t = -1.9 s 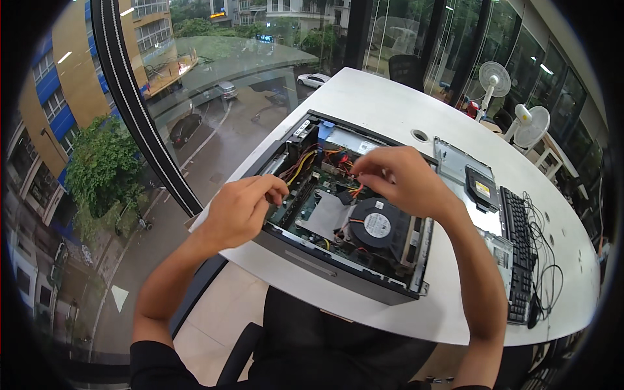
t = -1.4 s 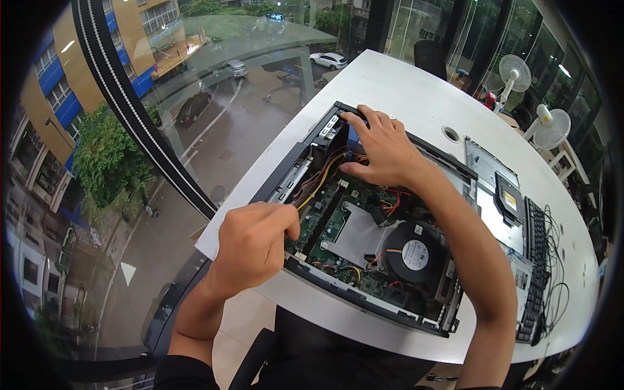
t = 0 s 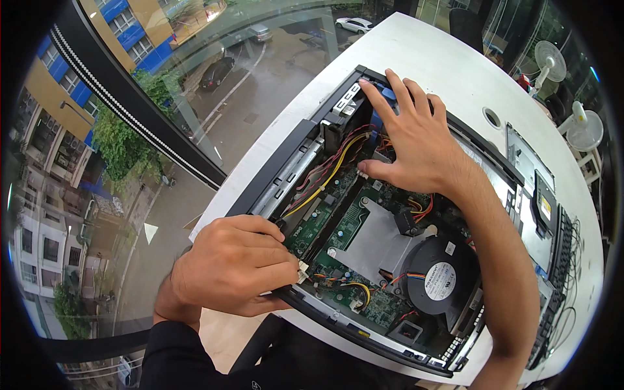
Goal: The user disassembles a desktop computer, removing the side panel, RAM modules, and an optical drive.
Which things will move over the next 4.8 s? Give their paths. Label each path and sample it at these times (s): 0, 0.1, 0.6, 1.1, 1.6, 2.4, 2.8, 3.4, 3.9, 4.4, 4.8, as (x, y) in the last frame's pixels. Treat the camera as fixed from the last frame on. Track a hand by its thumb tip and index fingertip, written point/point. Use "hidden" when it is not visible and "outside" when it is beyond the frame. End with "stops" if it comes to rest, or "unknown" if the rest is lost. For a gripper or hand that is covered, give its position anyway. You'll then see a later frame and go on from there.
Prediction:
left hand: (283, 300)/(290, 278) (286, 299)/(288, 279) (289, 290)/(280, 277) (290, 290)/(280, 277) (280, 289)/(284, 273) (285, 290)/(280, 278) (281, 295)/(282, 278) (277, 291)/(278, 276) (277, 294)/(279, 275) (276, 292)/(277, 276) (287, 292)/(301, 272)

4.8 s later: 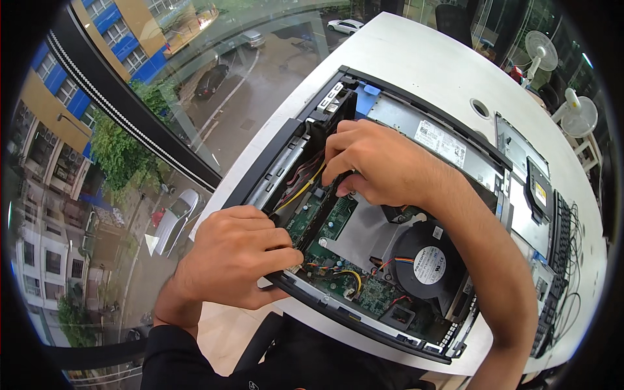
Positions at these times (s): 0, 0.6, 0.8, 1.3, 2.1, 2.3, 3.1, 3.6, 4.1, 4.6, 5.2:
black RAM stick: (319, 214) (318, 215) (319, 214) (323, 206) (553, 296) (555, 295) (494, 280) stops
left hand: (283, 284)/(294, 263) (282, 284)/(294, 258) (281, 283)/(295, 256) (293, 279)/(298, 246) (484, 293)/(501, 274) (515, 313)/(539, 276) (471, 297)/(464, 265) (473, 293)/(472, 258) (460, 271)/(468, 268) (304, 212)/(295, 207) (306, 204)/(295, 203)
right hand: (343, 187)/(331, 180) (351, 174)/(332, 176) (350, 174)/(333, 176) (354, 157)/(338, 158) (569, 245)/(588, 214) (575, 251)/(585, 221) (503, 246)/(508, 229) (488, 255)/(494, 233) (493, 258)/(497, 235) (496, 263)/(500, 242) (502, 259)/(501, 241)

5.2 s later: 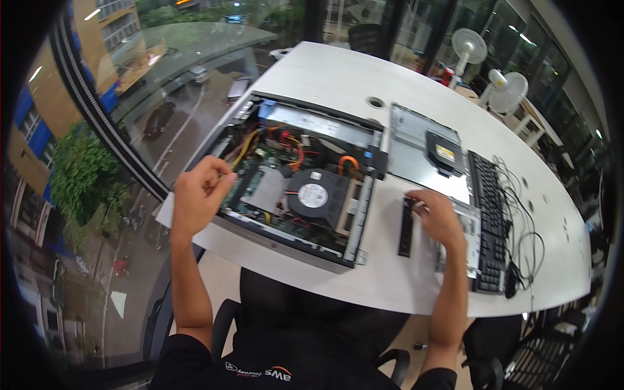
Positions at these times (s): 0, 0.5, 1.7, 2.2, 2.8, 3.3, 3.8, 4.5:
black RAM stick: (407, 227) (402, 229) (423, 196) (409, 186) (413, 186) (413, 179) stops
left hand: (231, 176)/(225, 177) (232, 184)/(228, 184) (406, 199)/(407, 181) (399, 176)/(401, 171) (403, 179)/(402, 168) (400, 176)/(401, 168) (396, 182)/(402, 143) (388, 183)/(405, 167)
right hand: (417, 211)/(409, 196) (401, 229)/(405, 198) (425, 187)/(435, 166) (425, 186)/(423, 178) (436, 182)/(428, 176) (436, 188)/(433, 175) (424, 191)/(428, 162) (433, 192)/(439, 168)

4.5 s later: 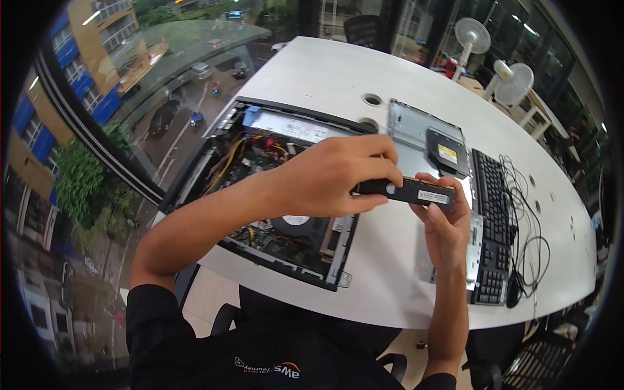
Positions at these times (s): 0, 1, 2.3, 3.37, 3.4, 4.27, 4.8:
black RAM stick: (405, 191) (226, 152) (235, 191) (234, 197) (234, 197) (236, 195) (241, 193)
left hand: (377, 199)/(396, 181) (218, 172)/(220, 144) (226, 201)/(229, 178) (231, 210)/(232, 181) (231, 211)/(233, 181) (236, 213)/(238, 181) (233, 213)/(239, 186)
right hand: (428, 207)/(437, 178) (242, 126)/(236, 119) (253, 161)/(247, 161) (256, 164)/(250, 164) (256, 164)/(250, 163) (256, 166)/(251, 163) (262, 169)/(256, 167)

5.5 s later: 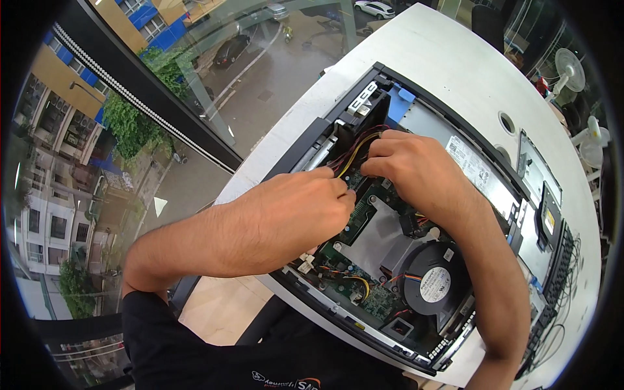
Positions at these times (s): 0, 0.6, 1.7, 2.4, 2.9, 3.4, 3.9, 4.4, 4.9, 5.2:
black RAM stick: (344, 214) (345, 217) (343, 217) (342, 219) (340, 224) (343, 222) (340, 226) (345, 219) stops
left hand: (306, 234)/(347, 198) (312, 247)/(360, 184) (306, 241)/(360, 184) (311, 235)/(373, 179) (308, 233)/(371, 184) (307, 229)/(375, 180) (308, 221)/(368, 175) (306, 231)/(372, 172) (307, 232)/(368, 171) (314, 244)/(372, 172)
right hand: (387, 174)/(373, 170) (383, 164)/(371, 153) (381, 162)/(374, 154) (387, 162)/(374, 154) (382, 168)/(375, 162) (385, 169)/(376, 164) (382, 168)/(374, 162) (384, 168)/(374, 162) (388, 164)/(371, 155) (387, 153)/(373, 143)

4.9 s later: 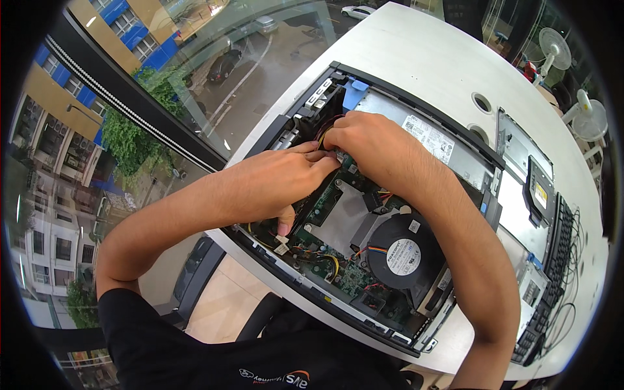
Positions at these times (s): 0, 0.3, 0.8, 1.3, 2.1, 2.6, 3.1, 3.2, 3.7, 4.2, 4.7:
metal drive cage with blue latch: (528, 291) (528, 291) (528, 291) (528, 291) (518, 305) (555, 279) (513, 176) (490, 178) (379, 165) (329, 155) (328, 171)
left hand: (286, 221)/(336, 160) (292, 231)/(337, 160) (315, 209)/(333, 179) (455, 264)/(473, 253) (472, 223)/(482, 219) (452, 220)/(454, 203) (448, 223)/(437, 141) (425, 210)/(418, 135) (337, 169)/(350, 115) (305, 148)/(314, 97) (329, 218)/(343, 162)
right hand: (355, 153)/(339, 147) (354, 143)/(339, 135) (372, 158)/(366, 150) (504, 237)/(503, 228) (509, 287)/(518, 286) (536, 257)/(544, 247) (463, 177)/(475, 163) (477, 177)/(483, 161) (448, 137)/(466, 97) (405, 76)/(398, 103) (384, 114)/(384, 130)

